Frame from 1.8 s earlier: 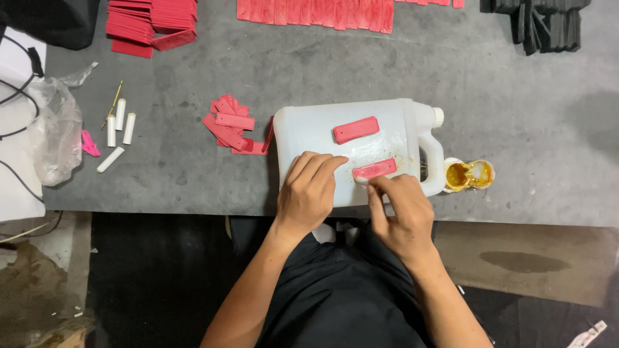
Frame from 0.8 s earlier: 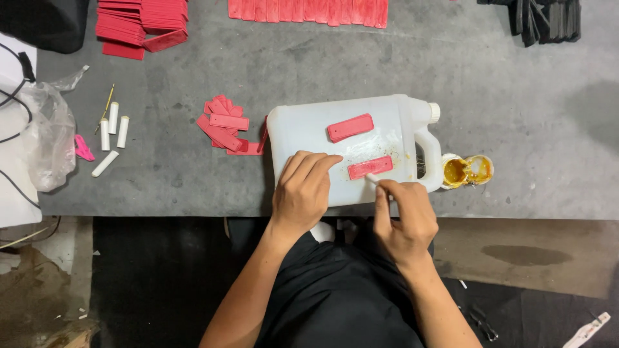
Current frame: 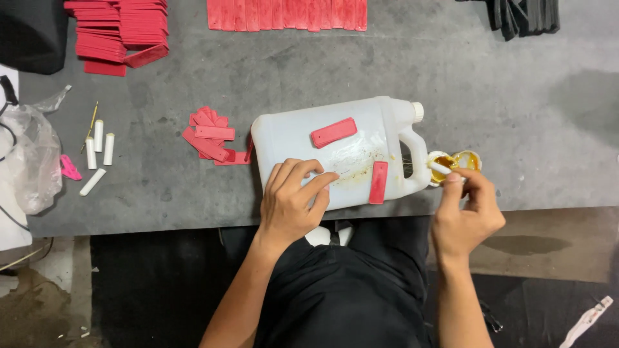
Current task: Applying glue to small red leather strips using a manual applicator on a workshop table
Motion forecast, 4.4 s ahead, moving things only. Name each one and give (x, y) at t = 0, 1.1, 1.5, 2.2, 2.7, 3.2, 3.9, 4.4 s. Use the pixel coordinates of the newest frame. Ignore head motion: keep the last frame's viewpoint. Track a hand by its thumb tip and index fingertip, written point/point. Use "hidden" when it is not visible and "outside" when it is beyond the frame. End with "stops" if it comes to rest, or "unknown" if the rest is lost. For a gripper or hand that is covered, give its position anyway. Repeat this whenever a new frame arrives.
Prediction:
white glue applicator stick: (440, 168) (392, 189) (407, 166) (409, 149) (429, 161) (470, 176) (471, 182) (566, 198)
small red leather strip: (378, 183) (378, 183) (378, 169) (373, 165) (371, 168) (368, 168) (362, 165) (362, 165)
left hand: (323, 182)/(334, 178) (346, 181)/(340, 163) (349, 180)/(346, 168) (344, 173)/(349, 153) (352, 173)/(360, 165) (356, 177)/(357, 159) (348, 174)/(348, 161) (330, 170)/(335, 158)
right hand: (459, 173)/(458, 173) (412, 193)/(408, 187) (428, 172)/(423, 163) (429, 152)/(423, 143) (449, 167)/(444, 157) (480, 180)/(484, 176) (484, 180)/(486, 179) (597, 212)/(598, 208)

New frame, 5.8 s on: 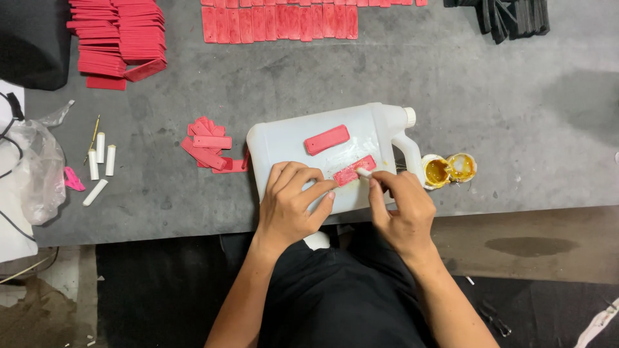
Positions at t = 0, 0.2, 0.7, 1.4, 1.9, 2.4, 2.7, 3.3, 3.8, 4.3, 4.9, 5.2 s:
white glue applicator stick: (365, 173) (363, 171) (368, 162) (378, 160) (378, 162) (372, 171) (374, 172) (370, 179) (370, 168) (348, 191) (351, 180) (382, 171)
right hand: (371, 177)/(370, 175) (370, 178)/(366, 175) (377, 166)/(374, 165) (387, 165)/(383, 164) (390, 169)/(381, 169) (385, 175)/(380, 175) (385, 179)/(380, 178) (379, 187)/(373, 186) (379, 177)/(374, 175) (357, 198)/(352, 196) (359, 189)/(356, 188) (390, 181)/(384, 179)

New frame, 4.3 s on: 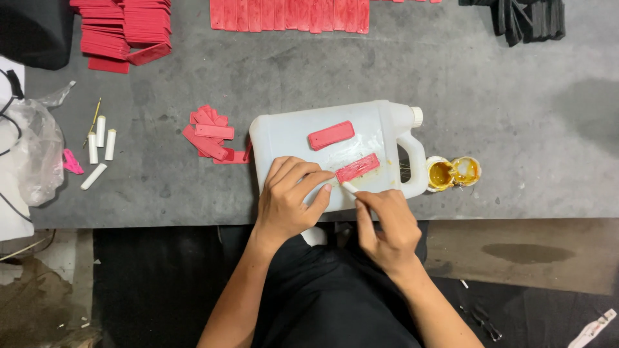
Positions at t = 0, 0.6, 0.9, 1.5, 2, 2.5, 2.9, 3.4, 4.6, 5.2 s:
white glue applicator stick: (351, 189) (354, 178) (387, 170) (400, 151) (408, 174) (405, 190) (410, 202) (404, 212) (412, 204) (428, 184)
left hand: (329, 181)/(333, 178) (327, 180)/(332, 177) (329, 181)/(333, 176) (328, 181)/(333, 176) (329, 181)/(334, 176) (330, 182)/(335, 177) (331, 182)/(336, 178) (330, 182)/(335, 177) (342, 188)/(335, 172) (345, 184)/(343, 180)
right hand: (360, 197)/(355, 195) (362, 187)/(359, 186) (394, 181)/(388, 178) (410, 160)/(407, 157) (419, 182)/(416, 180) (418, 199)/(414, 194) (418, 210)/(416, 203) (425, 215)/(414, 211) (420, 203)/(412, 204) (439, 182)/(430, 177)

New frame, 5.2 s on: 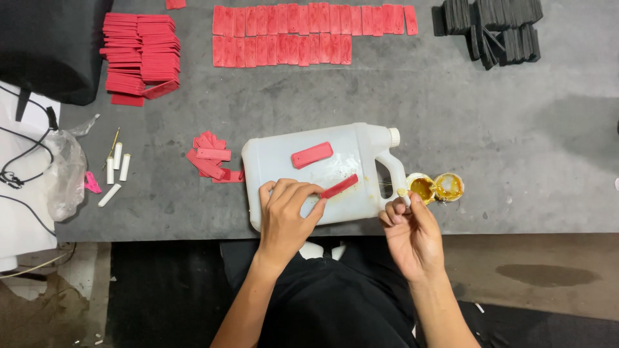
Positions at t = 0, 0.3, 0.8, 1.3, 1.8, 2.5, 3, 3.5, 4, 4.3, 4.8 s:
white glue applicator stick: (404, 197) (417, 177) (431, 78) (404, 49) (385, 31) (379, 34) (389, 44) (398, 135) (414, 203) (432, 211) (453, 212)
small red leather strip: (339, 187) (348, 184) (363, 73) (358, 49) stops
left hand: (324, 198)/(322, 194) (330, 189)/(332, 186) (358, 61)/(364, 56) (353, 37)/(365, 39) (315, 5)/outside (194, 141)/(197, 126) (196, 161)/(197, 152) (200, 174)/(201, 181) (284, 170)/(282, 157) (301, 166)/(300, 156) (303, 168)/(299, 161)
right hand: (415, 196)/(405, 191) (426, 176)/(418, 170) (442, 80)/(433, 76) (415, 51)/(409, 49) (394, 31)/(388, 31) (389, 34)/(384, 36) (397, 47)/(394, 46) (416, 143)/(411, 135) (428, 209)/(424, 203) (445, 218)/(442, 211) (468, 221)/(463, 213)

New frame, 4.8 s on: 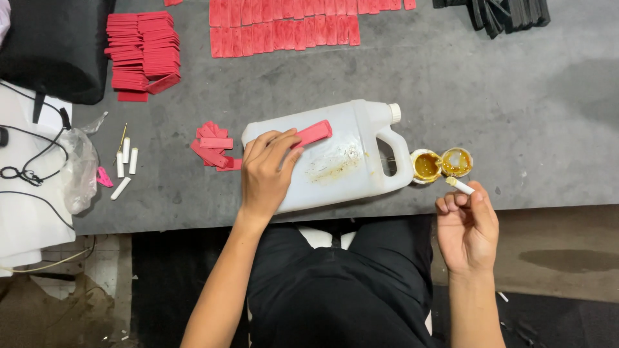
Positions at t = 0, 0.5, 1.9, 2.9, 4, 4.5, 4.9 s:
white glue applicator stick: (461, 187) (457, 182) (444, 176) (343, 158) (308, 171) (308, 166) (322, 171)
left hand: (302, 148)/(298, 140) (333, 175)/(330, 167) (319, 174)/(319, 171) (305, 180)/(310, 174) (286, 173)/(295, 162) stops
right hand: (478, 195)/(471, 187) (477, 189)/(475, 182) (452, 177)/(454, 171) (349, 163)/(346, 160) (316, 173)/(313, 174) (319, 168)/(314, 168) (331, 173)/(326, 173)

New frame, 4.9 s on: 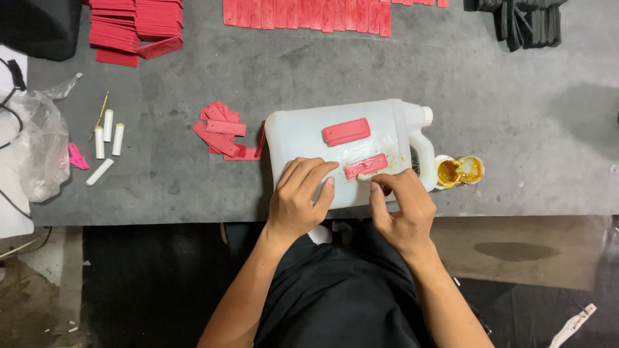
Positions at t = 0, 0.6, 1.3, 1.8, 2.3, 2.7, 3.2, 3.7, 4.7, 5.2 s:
white glue applicator stick: (366, 178) (384, 163) (390, 158) (367, 165) (377, 162) (397, 162) (399, 161) (396, 164) (392, 164) (391, 168)
right hand: (376, 181)/(371, 180) (394, 167)/(390, 165) (405, 158)/(405, 160) (380, 164)/(379, 166) (388, 161)/(386, 164) (411, 159)/(410, 162) (409, 158)/(408, 164) (403, 168)/(398, 171) (398, 170)/(396, 170) (398, 175)/(395, 175)

